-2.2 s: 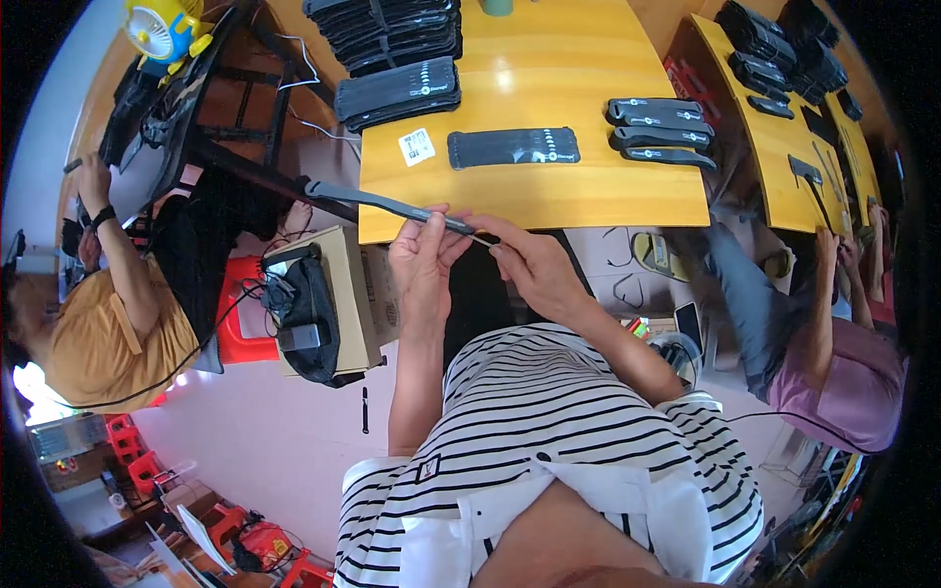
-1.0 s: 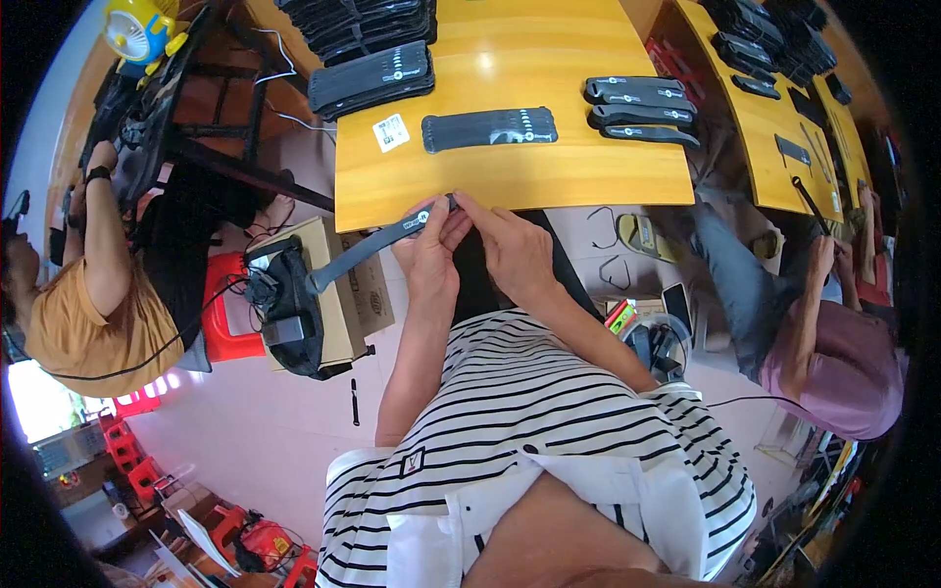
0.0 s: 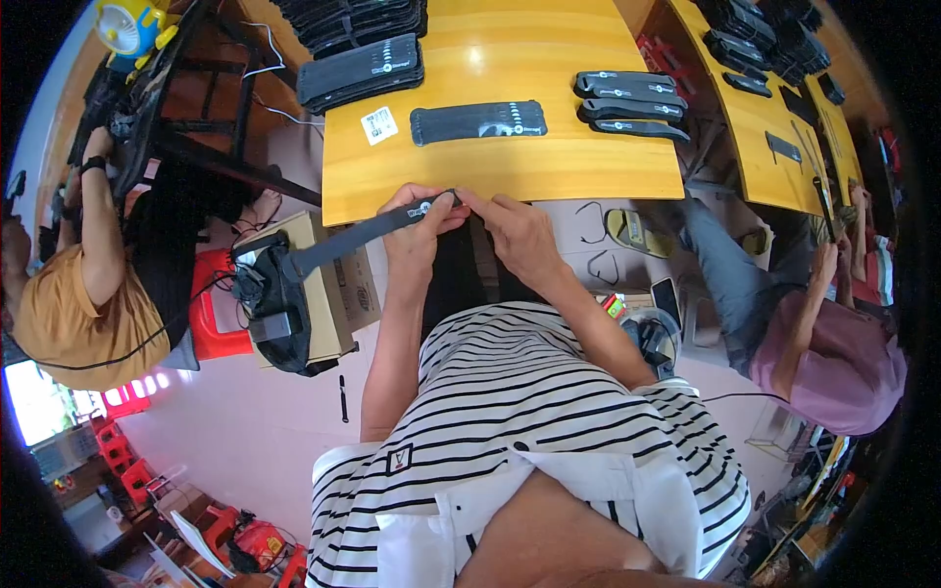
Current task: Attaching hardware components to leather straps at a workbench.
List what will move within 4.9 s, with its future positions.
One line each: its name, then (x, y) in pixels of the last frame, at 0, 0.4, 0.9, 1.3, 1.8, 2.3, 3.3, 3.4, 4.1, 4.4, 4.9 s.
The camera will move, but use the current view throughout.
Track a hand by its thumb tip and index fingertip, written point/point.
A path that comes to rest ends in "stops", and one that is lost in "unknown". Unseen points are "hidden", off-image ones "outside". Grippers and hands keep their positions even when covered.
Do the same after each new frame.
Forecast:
black strap with white logo: (370, 228) (385, 227) (382, 175) (386, 176) (395, 210) (399, 207) (480, 228) (487, 261) (513, 219) (516, 205) (396, 214)
black strap with white logo: hidden hidden hidden hidden hidden hidden hidden hidden hidden (550, 170) (749, 63)
small yellow-handled screwdriver: (474, 208) (483, 205) (476, 216) (470, 225) (462, 239) (463, 246) (506, 231) (511, 229) (520, 205) (570, 216) (750, 98)
left hand: (448, 193)/(445, 193) (456, 191)/(451, 191) (449, 210)/(445, 209) (449, 203)/(451, 211) (444, 230)/(440, 257) (445, 244)/(444, 265) (467, 269)/(452, 294) (462, 264)/(452, 295) (496, 226)/(493, 262) (489, 222)/(481, 262) (355, 282)/(366, 314)
right hand: (493, 216)/(465, 188) (485, 206)/(473, 184) (495, 230)/(463, 211) (493, 237)/(459, 217) (470, 241)/(448, 226) (474, 250)/(446, 233) (483, 278)/(495, 286) (496, 262)/(516, 272) (509, 222)/(521, 245) (580, 145)/(591, 169) (773, 61)/(775, 84)

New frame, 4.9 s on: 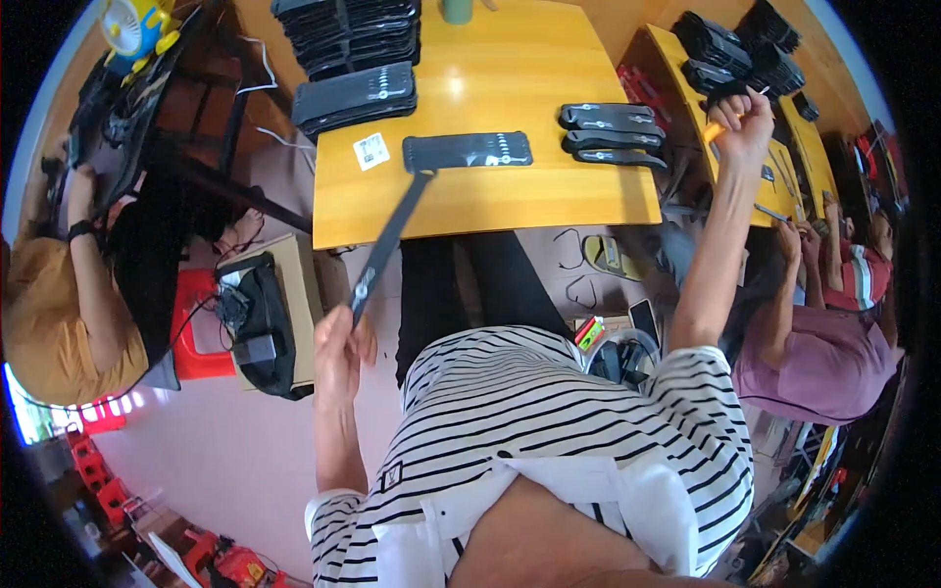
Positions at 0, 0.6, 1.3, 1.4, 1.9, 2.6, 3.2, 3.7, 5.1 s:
black strap with white logo: (387, 240) (367, 193) (371, 170) stops
black strap with white logo: (723, 93) (614, 104) (447, 222) (458, 223) (470, 181) (471, 159) stops
small yellow-handled screwdriver: (723, 125) (687, 159) (557, 232) (552, 236) (565, 185) (551, 169) (548, 168) stops
left hand: (347, 305)/(357, 338) (366, 231)/(404, 249) (457, 214)/(472, 212) (461, 215)/(473, 210) (409, 188)/(413, 183) (408, 169)/(405, 173) stops
right hand: (746, 89)/(747, 111) (680, 142)/(672, 146) (537, 241)/(531, 221) (528, 241)/(527, 238) (542, 187)/(545, 194) (531, 169)/(539, 178) stops

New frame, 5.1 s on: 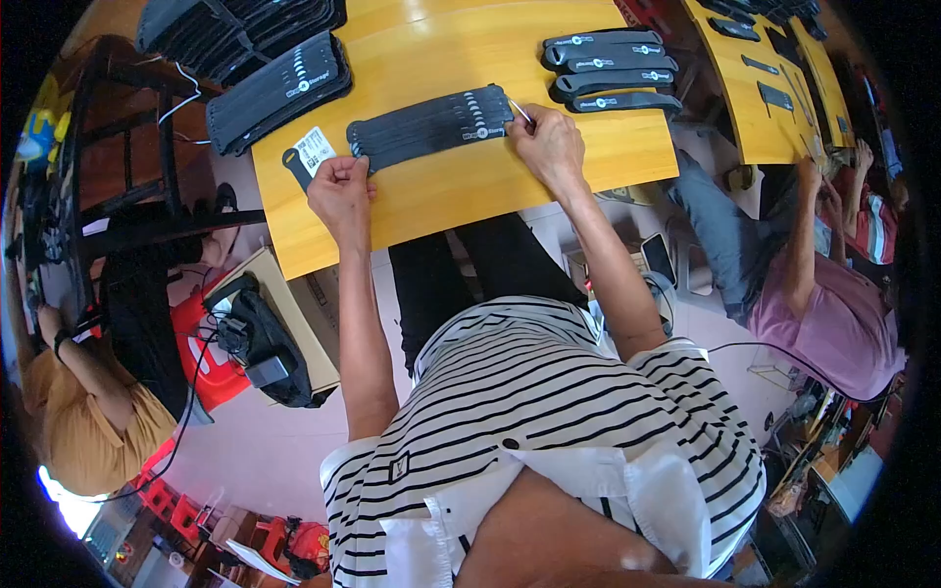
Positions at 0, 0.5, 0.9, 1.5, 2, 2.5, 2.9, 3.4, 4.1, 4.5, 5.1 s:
black strap with white logo: (303, 176) (303, 176) (303, 176) (303, 176) (303, 176) (303, 176) (303, 176) (314, 198) (354, 249) (345, 286) (322, 290)
small yellow-handled screwdriver: (528, 121) (527, 116) (517, 97) (497, 88) (497, 83) (453, 82) (513, 68) (486, 133) (435, 263) (486, 287) (446, 283)
left hand: (362, 157)/(359, 164) (359, 155)/(353, 163) (397, 149)/(365, 126) unknown
right hand: (513, 125)/(522, 131) (514, 123)/(522, 125) (512, 100)/(517, 97) (454, 84)/(454, 71) (460, 79)/(458, 70) (409, 77)/(407, 67) (472, 61)/(471, 52) (463, 217)/(449, 202) (430, 283)/(432, 290) (453, 249)/(447, 272) (453, 288)/(419, 255)

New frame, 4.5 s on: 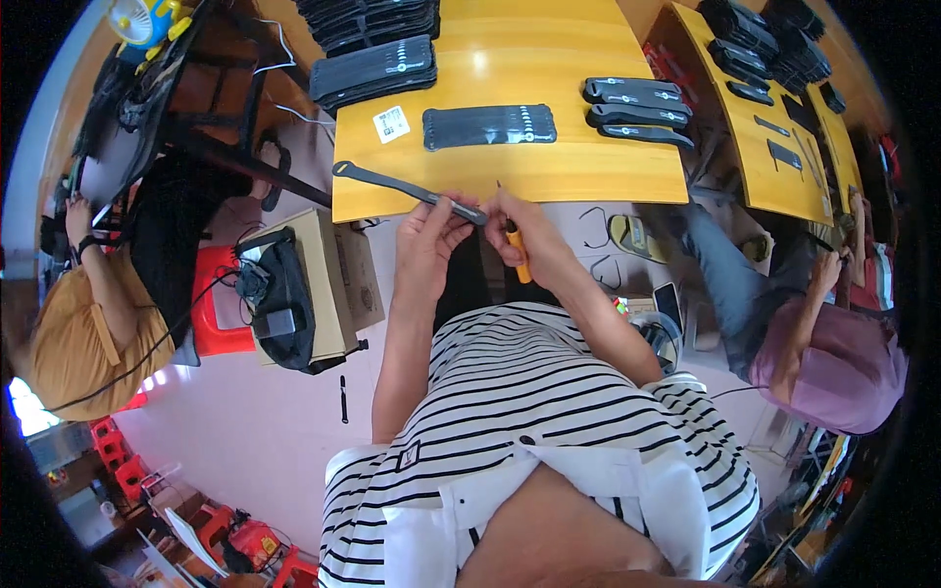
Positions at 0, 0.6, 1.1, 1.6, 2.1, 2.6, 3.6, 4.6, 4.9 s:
black strap with white logo: (409, 188) (390, 183) (400, 188) (401, 191) (403, 197) (402, 201) (404, 182) (417, 180) (404, 202)
small yellow-handled screwdriver: (515, 243) (484, 225) (485, 225) (475, 220) (508, 236) (536, 251) hidden hidden (487, 237)
left hand: (444, 201)/(457, 193) (424, 190)/(438, 184) (424, 191)/(441, 187) (441, 191)/(445, 187) (449, 193)/(449, 186) (460, 192)/(458, 187) (471, 195)/(467, 188) (467, 212)/(467, 220) (471, 231)/(463, 243)
right hand: (494, 203)/(485, 224) (488, 233)/(468, 195) (492, 234)/(470, 196) (495, 235)/(471, 199) (502, 233)/(477, 197) (498, 235)/(478, 196) (510, 222)/(485, 194) (501, 243)/(484, 228) (495, 240)/(473, 223)

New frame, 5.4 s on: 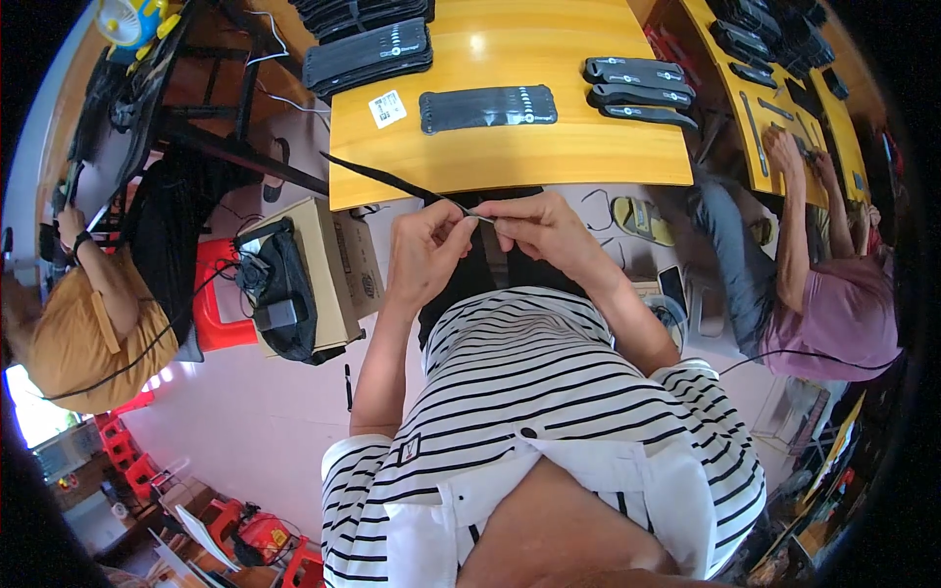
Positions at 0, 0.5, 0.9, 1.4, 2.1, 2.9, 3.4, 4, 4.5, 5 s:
black strap with white logo: (394, 181) (444, 167) (485, 183) (493, 185) (423, 175) (246, 163) (368, 161) stops
black strap with white logo: hidden hidden hidden hidden (576, 137) (659, 181) (634, 202) (630, 202) (502, 206) (490, 205)
small yellow-handled screwdriver: (490, 220) hidden hidden hidden (622, 192) (694, 212) (681, 222) (668, 231) (613, 242) (600, 234)
left hand: (469, 219)/(463, 230) (467, 211)/(465, 230) (480, 220)/(466, 239) (503, 212)/(496, 237) (346, 189)/(337, 226) (244, 219)/(253, 204) (403, 197)/(416, 191) (393, 215)/(428, 227) (518, 199)/(538, 213) (495, 192)/(516, 193)
right hand: (500, 223)/(476, 208) (500, 222)/(486, 216) (494, 230)/(501, 235) (515, 205)/(522, 218) (644, 124)/(653, 155) (714, 166)/(718, 187) (700, 174)/(702, 194) (690, 176)/(692, 197) (587, 251)/(584, 249) (571, 223)/(563, 226)

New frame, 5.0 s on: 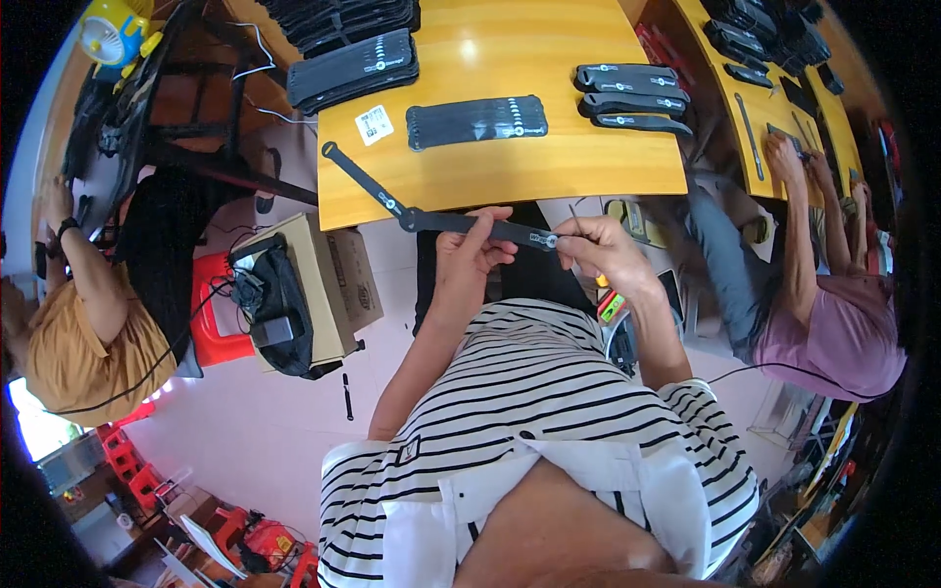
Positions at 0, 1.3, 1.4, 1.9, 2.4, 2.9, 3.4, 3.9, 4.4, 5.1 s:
black strap with white logo: (479, 226) (479, 143) stops
small yellow-handled screwdriver: (591, 253) (571, 136) (570, 137) (568, 135) (564, 133) (562, 133) (560, 133) (559, 134) (557, 132) (582, 173)
left hand: (484, 214)/(506, 213) (413, 147)/(411, 147) (413, 147)/(411, 147) (414, 146)/(411, 148) (415, 145)/(411, 146) (414, 145)/(410, 147) (411, 146)/(407, 148) (412, 145)/(404, 148) (414, 145)/(405, 150) (323, 161)/(311, 162)
right hand: (561, 243)/(554, 245) (548, 136)/(551, 143) (548, 136)/(551, 143) (548, 135)/(553, 141) (548, 134)/(554, 140) (548, 134)/(553, 140) (545, 135)/(552, 140) (546, 133)/(555, 140) (546, 133)/(553, 140) (565, 163)/(570, 167)

